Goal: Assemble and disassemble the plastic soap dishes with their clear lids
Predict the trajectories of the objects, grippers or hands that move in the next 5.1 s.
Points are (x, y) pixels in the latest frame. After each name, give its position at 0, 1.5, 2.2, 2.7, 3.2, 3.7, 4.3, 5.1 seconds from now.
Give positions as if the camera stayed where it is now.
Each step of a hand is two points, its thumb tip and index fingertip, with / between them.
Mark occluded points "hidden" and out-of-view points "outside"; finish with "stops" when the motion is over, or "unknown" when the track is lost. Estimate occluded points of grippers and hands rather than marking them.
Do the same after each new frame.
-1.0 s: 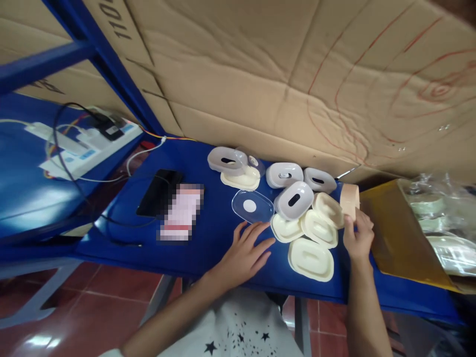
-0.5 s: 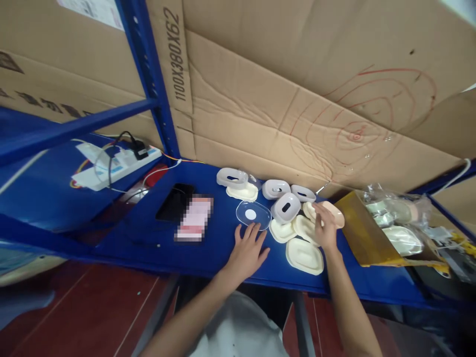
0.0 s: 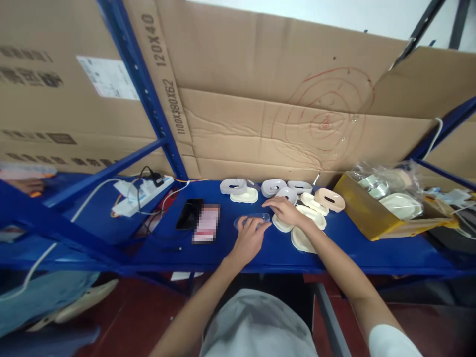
grey soap dish: (286, 196) (266, 221) (281, 218) (273, 216) (269, 217) (269, 216) (252, 208) (252, 208)
clear lid with sticker: (251, 221) (236, 215) (236, 215) (238, 211) (268, 211) (268, 212) (252, 206) (252, 206)
cream soap dish tray: (303, 240) (303, 240) (303, 240) (303, 240) (303, 240) (303, 240) (288, 234) (276, 215)
cream soap dish tray: (312, 217) (312, 217) (312, 217) (312, 217) (312, 217) (312, 217) (312, 217) (294, 211)
left hand: (259, 229)/(270, 224) (270, 231)/(268, 211) (278, 230)/(284, 225) (243, 222)/(241, 205) (267, 225)/(271, 215) (266, 226)/(271, 212) (282, 259)/(288, 247) (270, 224)/(272, 224)
right hand: (270, 205)/(260, 208) (284, 220)/(278, 215) (298, 220)/(284, 206) (284, 217)/(277, 210) (281, 221)/(275, 202) (281, 219)/(274, 208) (283, 224)/(275, 216) (298, 218)/(289, 208)

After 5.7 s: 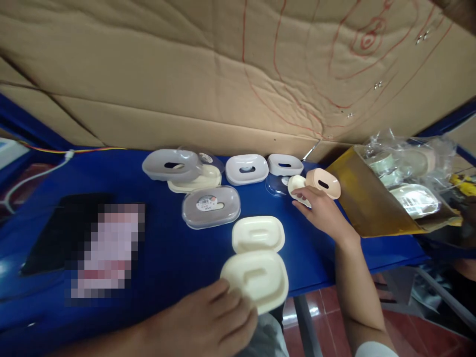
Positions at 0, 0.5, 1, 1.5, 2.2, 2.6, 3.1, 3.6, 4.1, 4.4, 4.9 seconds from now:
peach soap dish: (324, 182) (316, 178) (260, 229) (258, 235) (255, 235) (252, 235) (254, 219) (260, 213) stops
cream soap dish tray: (254, 281) (202, 270) (197, 258) (177, 257) (177, 257) (177, 257) (184, 253) (198, 264) (203, 272) (208, 274) (207, 266)
cream soap dish tray: (300, 188) (302, 200) (302, 200) (302, 200) (302, 200) (302, 200) (302, 200) (299, 238) (240, 268) (238, 267) (292, 242)
clear lid with sticker: (279, 184) (279, 184) (279, 184) (279, 185) (268, 223) (256, 233) (256, 216) (261, 210) stops
left hand: (243, 319)/(253, 313) (167, 314)/(202, 297) (215, 267)/(228, 254) (241, 260)/(244, 248) (234, 254)/(241, 251) (239, 254)/(241, 235) (224, 254)/(229, 243) (184, 300)/(193, 289) (231, 296)/(235, 292) (224, 303)/(225, 292) (191, 305)/(198, 296)
right hand: (294, 201)/(289, 194) (317, 188)/(314, 180) (254, 254)/(243, 240) (281, 198)/(273, 188) (270, 242)/(264, 209) (261, 254)/(246, 235) (267, 240)/(258, 207) (301, 263)/(294, 245) (279, 276)/(272, 253) (266, 281)/(254, 266) (311, 232)/(305, 220)

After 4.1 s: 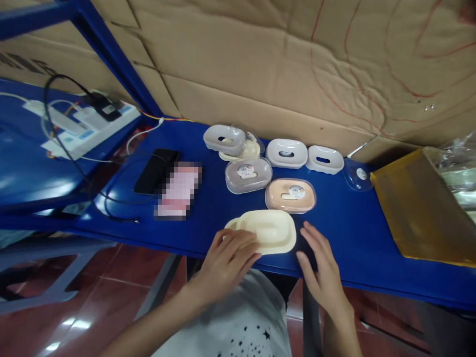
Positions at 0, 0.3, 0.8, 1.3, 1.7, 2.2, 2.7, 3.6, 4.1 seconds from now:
cream soap dish tray: (235, 227) (237, 231) (238, 226) (245, 232) (249, 233) (243, 234) (243, 235) (257, 229) (257, 229)
cream soap dish tray: (267, 231) (263, 233) (320, 229) stops
clear lid with sticker: (358, 175) (358, 175) (358, 175) (359, 172) (250, 231) (249, 233) (248, 234) (256, 232) (312, 241)
left hand: (255, 251)/(259, 249) (248, 255)/(250, 247) (223, 246)/(230, 242) (229, 246)/(234, 221) (236, 252)/(234, 208) (235, 254)/(242, 222) (235, 253)/(242, 221) (226, 234)/(235, 207) (218, 154)/(225, 145)
right hand: (298, 255)/(297, 231) (284, 254)/(277, 237) (340, 228)/(337, 215) (350, 175)/(363, 172) (251, 255)/(247, 230) (247, 256)/(242, 232) (247, 259)/(239, 235) (253, 252)/(243, 233) (303, 261)/(304, 239)

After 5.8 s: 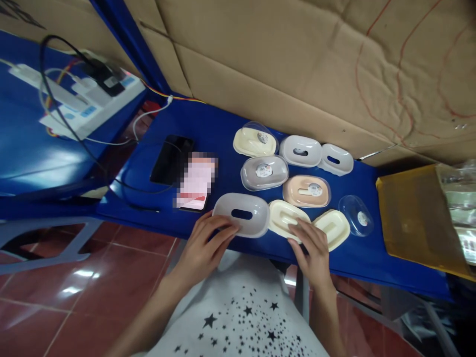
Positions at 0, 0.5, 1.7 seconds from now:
grey soap dish: (241, 214) (265, 215) (277, 214)
left hand: (229, 234)/(238, 230) (250, 234)/(262, 229) (264, 231)/(275, 218)
right hand: (292, 240)/(290, 229) (283, 240)/(299, 216) (357, 225)/(367, 210)

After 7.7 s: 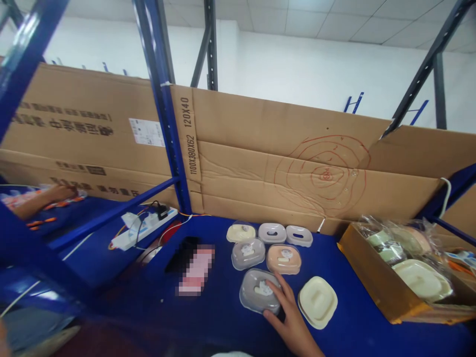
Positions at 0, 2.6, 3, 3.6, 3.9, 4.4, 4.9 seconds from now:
cream soap dish tray: (318, 301) (318, 301) (318, 301) (315, 293) (307, 305) (288, 309) (262, 298)
clear lid with sticker: (261, 291) (261, 290) (263, 290) (263, 286) (276, 267) stops
grey soap dish: (260, 294) (261, 293) (264, 294) (262, 289) (276, 269) stops
right hand: (266, 311)/(266, 283) (268, 309)/(267, 283) (269, 309)/(267, 282) (307, 317)/(305, 290) (301, 333)/(303, 298) (278, 342)/(269, 316) (267, 307)/(257, 290)

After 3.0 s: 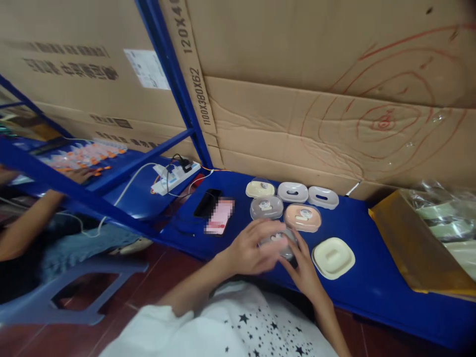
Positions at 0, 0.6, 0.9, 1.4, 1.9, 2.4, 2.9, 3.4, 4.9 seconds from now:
cream soap dish tray: (333, 258) (330, 252) (319, 259) (299, 260) (275, 249) stops
clear lid with sticker: (277, 243) (277, 238) (292, 225) (292, 223) (292, 223) (317, 229) (331, 232) stops
grey soap dish: (277, 246) (276, 240) (291, 227) (291, 225) (291, 225) (316, 230) (330, 234) stops
cream soap dish tray with clear lid: (260, 188) (260, 188) (260, 188) (262, 190) (260, 187) (261, 188) (277, 245) (269, 233) (260, 231)
left hand: (274, 251)/(279, 229) (269, 255)/(272, 235) (279, 239)/(285, 220) (255, 199)/(269, 180) (256, 198)/(261, 180) (259, 202)/(261, 178) (274, 264)/(278, 227) (268, 247)/(263, 218) (263, 246)/(260, 220)
right hand: (281, 256)/(282, 235) (317, 268)/(319, 247) (309, 277)/(316, 253) (287, 280)/(281, 261) (279, 255)/(271, 241) (308, 253)/(306, 235) (283, 266)/(297, 233) (287, 261)/(295, 233) (330, 244)/(325, 227)

